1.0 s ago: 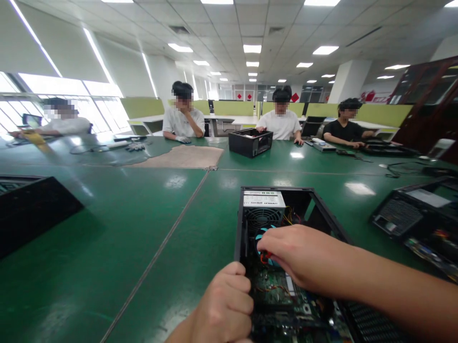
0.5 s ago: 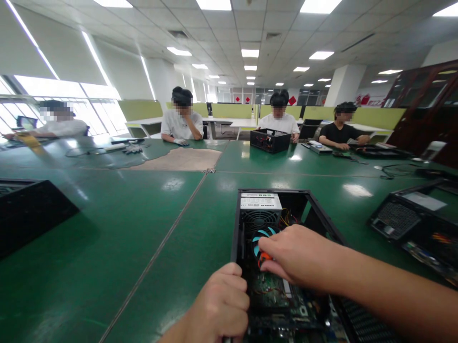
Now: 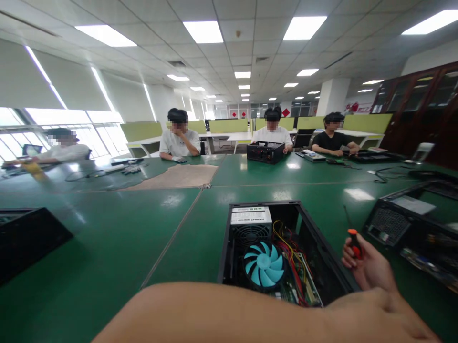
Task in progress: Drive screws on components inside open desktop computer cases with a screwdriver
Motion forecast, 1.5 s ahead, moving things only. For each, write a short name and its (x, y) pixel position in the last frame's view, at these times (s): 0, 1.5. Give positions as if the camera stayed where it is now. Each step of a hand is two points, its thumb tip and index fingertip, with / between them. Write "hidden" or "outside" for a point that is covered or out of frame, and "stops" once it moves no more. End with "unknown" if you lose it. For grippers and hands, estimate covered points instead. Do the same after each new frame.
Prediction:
computer case with teal fan: (283, 262) (54, 260)
left hand: outside (234, 264)/(233, 258)
right hand: (358, 236)/(349, 245) (377, 285)/(372, 296)

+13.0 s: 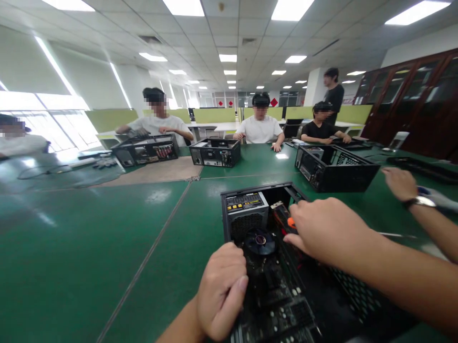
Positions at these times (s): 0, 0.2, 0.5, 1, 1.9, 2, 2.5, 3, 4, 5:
orange and black screwdriver: (291, 223) (270, 234) (263, 233) (254, 232) (276, 208) (274, 216) (277, 219) (276, 220) (250, 226) (329, 167)
computer case with yellow-label black fan: (293, 272) (296, 271) (293, 270) (291, 265) (297, 272) (299, 273) (298, 273) (297, 273) (294, 281) (264, 287)
computer case with blue-label black fan: (335, 168) (335, 168) (335, 168) (335, 168) (335, 168) (335, 168) (335, 168) (335, 168) (335, 168) (350, 219)
red graphics card: (283, 217) hidden hidden hidden hidden hidden hidden hidden hidden (58, 225)
left hand: (248, 281)/(237, 300) (248, 281)/(238, 300) (248, 282)/(238, 300) (249, 281)/(237, 298) (251, 281)/(238, 299) (251, 281)/(238, 299) (251, 281)/(237, 299) (250, 281)/(236, 300) (231, 285)/(242, 307) (202, 299)/(191, 309)
right hand: (285, 239)/(300, 227) (255, 256)/(278, 236) (248, 264)/(265, 238) (267, 264)/(254, 234) (270, 214)/(266, 208) (271, 218)/(265, 212) (273, 219)/(269, 221) (273, 220)/(269, 222) (251, 231)/(240, 223) (311, 171)/(314, 175)

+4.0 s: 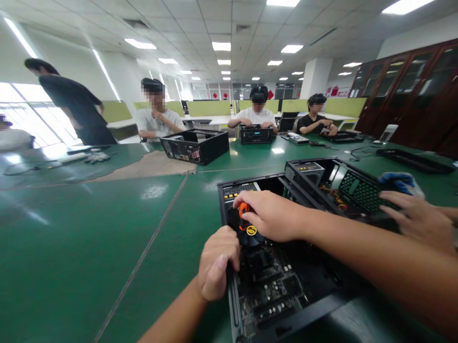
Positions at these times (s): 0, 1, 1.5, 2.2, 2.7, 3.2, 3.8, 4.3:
orange and black screwdriver: (244, 212) (317, 157) (308, 191) (290, 262) (269, 196) (263, 203) (263, 204) (264, 201)
computer case with yellow-label black fan: (283, 255) (257, 261) (178, 247) (86, 231) stops
computer case with blue-label black fan: (340, 193) (336, 204) (333, 204) (254, 237) (274, 227) (264, 219) (264, 222) (266, 230)
left hand: (227, 257)/(237, 277) (202, 269)/(192, 280) unknown
right hand: (246, 216)/(235, 210) (301, 161)/(304, 165) (306, 198)/(307, 195) (295, 277)/(278, 271) (262, 202)/(256, 193) (262, 205)/(256, 202) (260, 208)/(256, 204) (265, 207)/(254, 193)

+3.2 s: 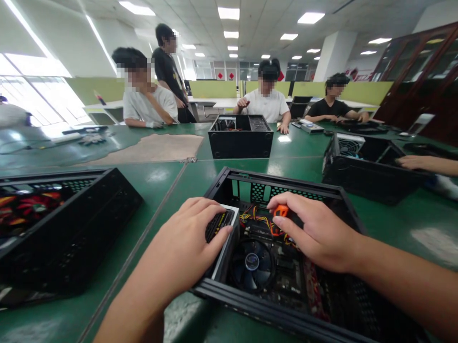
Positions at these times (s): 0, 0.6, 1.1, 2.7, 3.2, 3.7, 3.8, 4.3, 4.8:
orange and black screwdriver: (280, 215) (279, 217) (281, 212) (436, 280) (341, 298) hidden hidden hidden hidden
computer case with blue-label black fan: (286, 252) (288, 261) (296, 287) (277, 259) (86, 241) (20, 213) stops
green RAM stick: hidden hidden hidden hidden (337, 223) (337, 223) (337, 223) (323, 226) (306, 238)
left hand: (234, 227)/(229, 216) (232, 228)/(229, 217) (230, 228)/(227, 219) outside/(419, 330) (224, 223)/(219, 215) unknown
right hand: (277, 218)/(269, 212) (275, 222)/(268, 215) (282, 222)/(267, 200) (434, 250)/(407, 236) (327, 296)/(314, 275) (343, 301)/(339, 294) (379, 257)/(363, 250) outside outside

